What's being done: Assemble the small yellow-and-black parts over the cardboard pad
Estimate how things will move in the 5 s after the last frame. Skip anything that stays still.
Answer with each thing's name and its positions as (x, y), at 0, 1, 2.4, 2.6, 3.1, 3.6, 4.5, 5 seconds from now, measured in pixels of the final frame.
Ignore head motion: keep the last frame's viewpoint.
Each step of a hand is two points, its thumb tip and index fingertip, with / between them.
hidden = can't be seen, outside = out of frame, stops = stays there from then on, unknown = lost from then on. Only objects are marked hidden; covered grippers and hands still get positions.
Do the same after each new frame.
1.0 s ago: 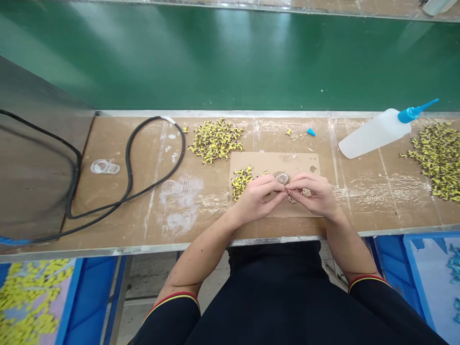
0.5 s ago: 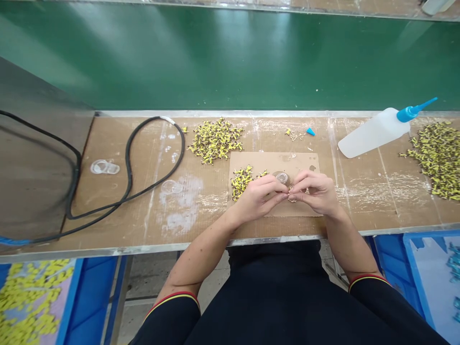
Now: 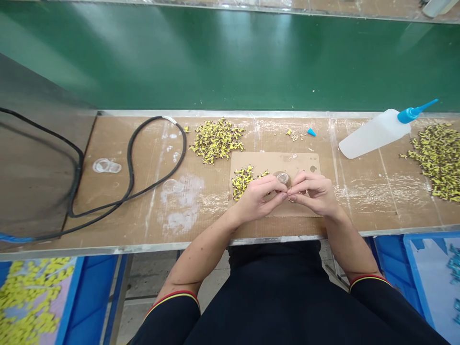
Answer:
small yellow-and-black part: hidden hidden (276, 179) (283, 182) (287, 184) (288, 187) stops
left hand: (287, 195)/(287, 198) (264, 170)/(267, 162) (278, 180)/(279, 178) (283, 184)/(283, 184) (285, 189)/(284, 191) (285, 191)/(286, 195) (285, 194)/(287, 200) (287, 196)/(287, 202)
right hand: (287, 198)/(287, 197) (291, 176)/(288, 179) (293, 181)/(292, 183) (293, 183)/(293, 186) (292, 186)/(292, 190) (291, 188)/(290, 192) (289, 189)/(288, 193) (288, 192)/(289, 196)

